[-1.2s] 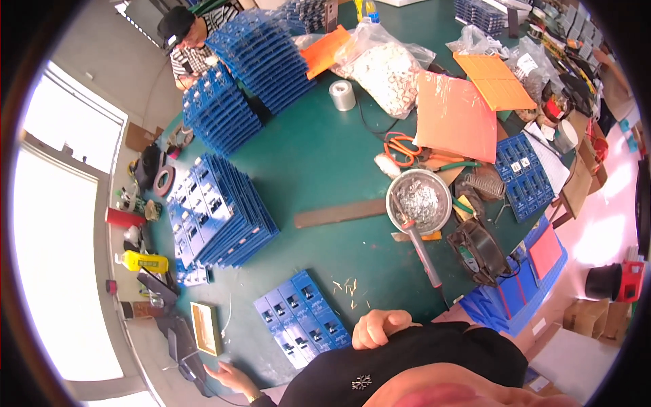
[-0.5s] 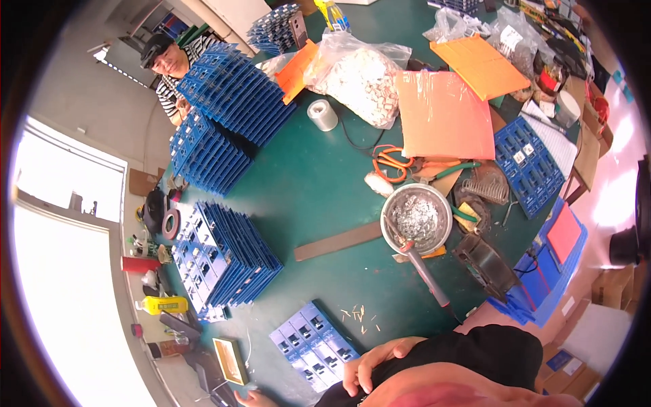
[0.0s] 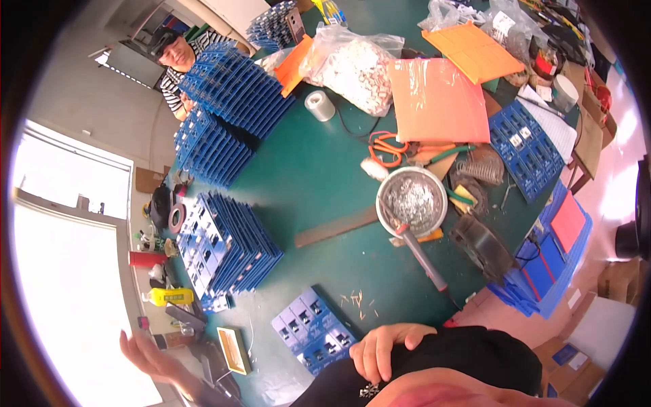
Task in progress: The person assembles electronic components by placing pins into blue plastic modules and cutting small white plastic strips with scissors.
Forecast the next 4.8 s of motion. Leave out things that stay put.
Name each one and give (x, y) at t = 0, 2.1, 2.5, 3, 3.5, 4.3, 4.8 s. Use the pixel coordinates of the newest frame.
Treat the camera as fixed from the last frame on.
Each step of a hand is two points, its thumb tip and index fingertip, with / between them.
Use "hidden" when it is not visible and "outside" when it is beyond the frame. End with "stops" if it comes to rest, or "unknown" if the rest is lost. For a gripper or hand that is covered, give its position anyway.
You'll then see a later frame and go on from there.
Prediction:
clear zip bag with handwriting: hidden (130, 93) (203, 329) (245, 369) (292, 260) (282, 238) (286, 218)
left hand: (136, 337)/(122, 329) (153, 63)/(162, 51) (208, 342)/(199, 336) (242, 339)/(235, 338) (254, 197)/(258, 173) (335, 195)/(334, 189) (310, 183)/(304, 171)
right hand: (419, 343)/(389, 378) (433, 328)/(411, 360) (345, 381)/(334, 373) (255, 355)/(253, 344) (269, 181)/(272, 178) (292, 246)/(294, 239) (309, 176)/(305, 178)

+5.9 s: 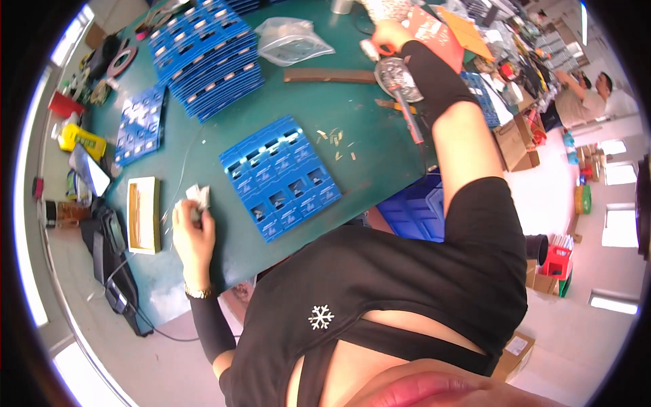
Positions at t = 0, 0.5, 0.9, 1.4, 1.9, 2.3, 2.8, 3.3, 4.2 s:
orange-handled scissors: (387, 48) (317, 61) (206, 252) (218, 256) (230, 274) (231, 271) (227, 273) (222, 277) (216, 272)
small white pin packet: (193, 197) (192, 196) (180, 210) (208, 233) (214, 250) (218, 251) (218, 251) (216, 251) (219, 243)
left hand: (199, 217)/(195, 209) (194, 207)/(186, 202) (188, 206)/(184, 207) (217, 236)/(209, 229) (195, 248)/(209, 246) (200, 247)/(213, 247) (200, 249)/(213, 250) (200, 249)/(211, 249) (212, 238)/(224, 242)
right hand: (373, 44)/(375, 38) (347, 42)/(333, 31) (232, 226)/(217, 214) (244, 229)/(218, 204) (244, 266)/(220, 226) (246, 265)/(220, 218) (246, 264)/(223, 215) (246, 263)/(223, 213) (220, 244)/(211, 222)

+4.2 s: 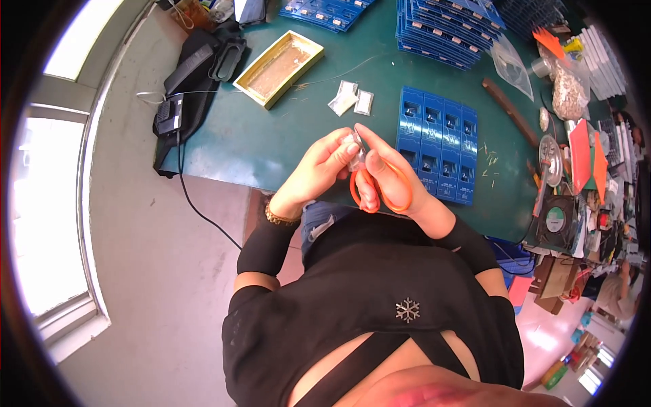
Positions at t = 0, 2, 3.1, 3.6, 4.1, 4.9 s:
orange-handled scissors: (372, 171) (502, 196) (501, 200) (502, 200) (391, 107) (373, 104)
small white pin packet: (355, 151) (352, 127) (347, 125) (345, 121) (341, 114) (346, 112)
left hand: (355, 141)/(357, 154) (350, 132)/(343, 126) (339, 127)/(337, 123) (337, 124)/(335, 119) (334, 117)/(333, 113) (335, 117)/(336, 112)
right hand: (375, 151)/(355, 128) (499, 180)/(495, 169) (496, 183)/(498, 175) (497, 184)/(500, 175) (388, 106)/(380, 90) (359, 108)/(350, 86)

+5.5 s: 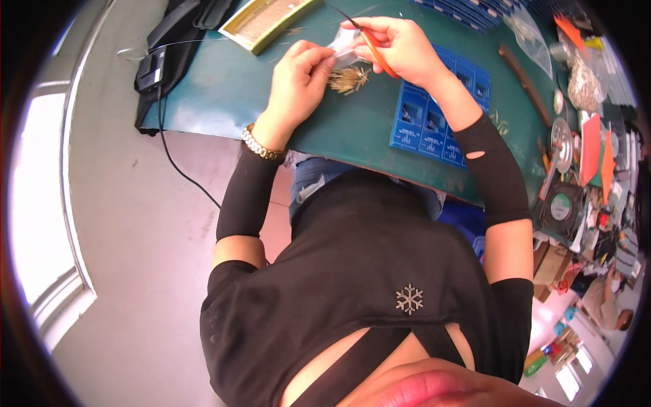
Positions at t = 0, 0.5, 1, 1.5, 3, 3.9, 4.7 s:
orange-handled scissors: (370, 45) outside outside outside (358, 15) (310, 13) (305, 11)
small white pin packet: (344, 55) outside outside outside hidden (439, 39) (439, 39)
small white pin packet: (343, 48) (343, 48) (343, 48) (343, 48) (271, 4) (258, 0) (256, 0)
left hand: (332, 61)/(332, 56) outside (265, 4)/outside (262, 0)/outside outside outside/(259, 1) outside/(257, 1)
right hand: (352, 51)/(340, 28) outside outside outside (332, 8)/outside outside/(281, 21) (290, 0)/(276, 21)

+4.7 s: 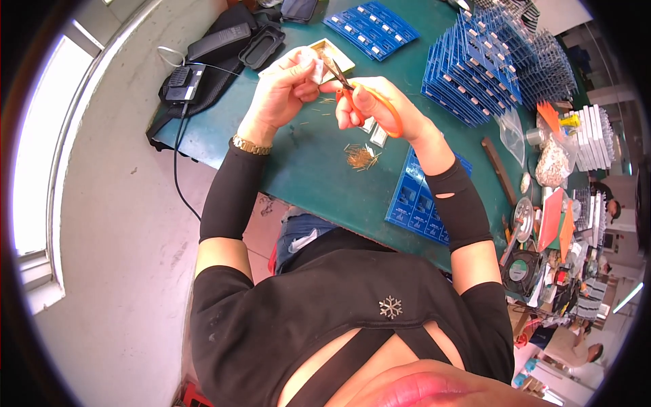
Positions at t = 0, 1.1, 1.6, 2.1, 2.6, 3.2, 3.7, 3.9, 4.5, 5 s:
orange-handled scissors: (354, 97) (349, 96) (331, 84) (329, 80) (350, 75) (326, 64) (337, 54) (338, 51) (334, 51) (328, 55)
small white pin packet: (319, 71) (320, 75) (310, 70) (306, 68) (295, 55) (312, 62) (311, 56) (311, 54) stops
left hand: (307, 56)/(310, 66) (317, 67)/(316, 72) (303, 51)/(306, 64) (299, 54)/(301, 65) (296, 44)/(297, 54) (305, 69)/(302, 63) (306, 55)/(304, 50) (301, 54)/(300, 51) stops
right hand: (354, 89)/(321, 92) (352, 78)/(322, 111) (336, 52)/(310, 90) (330, 43)/(315, 82) (331, 63)/(328, 71) (312, 63)/(311, 47) (322, 51)/(320, 36) (322, 48)/(323, 32) (317, 54)/(317, 38) (312, 59)/(313, 40)

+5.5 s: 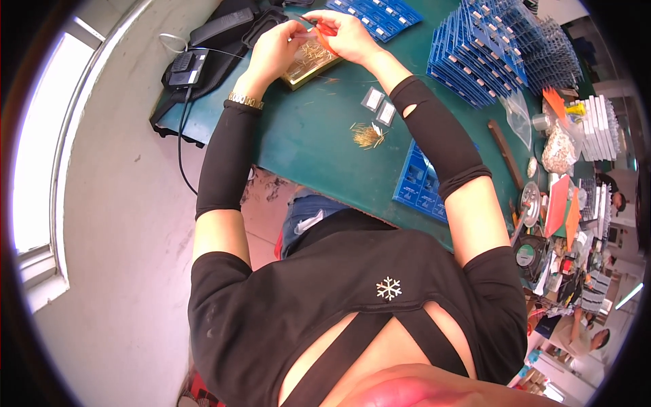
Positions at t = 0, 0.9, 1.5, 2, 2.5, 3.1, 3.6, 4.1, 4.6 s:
orange-handled scissors: (322, 35) (340, 27) (332, 27) (339, 21) (376, 44) (374, 82) (382, 63) (362, 50) (356, 36)
small white pin packet: (307, 35) (323, 28) (311, 31) (308, 19) (287, 30) hidden hidden hidden hidden
small white pin packet: (373, 100) (373, 100) (373, 100) (373, 100) (373, 100) (373, 100) (372, 73) (342, 38) (334, 28)
left hand: (306, 37)/(303, 30) (317, 40)/(309, 32) (312, 40)/(303, 35) (313, 36)/(310, 31) (280, 17)/(287, 18) (316, 30)/(317, 27) (320, 30)/(323, 30) (337, 37)/(338, 32) (334, 35)/(340, 39)
right hand: (310, 36)/(304, 20) (324, 24)/(324, 7) (326, 25)/(317, 7) (319, 19)/outside (359, 42)/(357, 17) (370, 93)/(361, 61) (366, 73)/(361, 41) (344, 46)/(346, 26) (344, 30)/(342, 9)

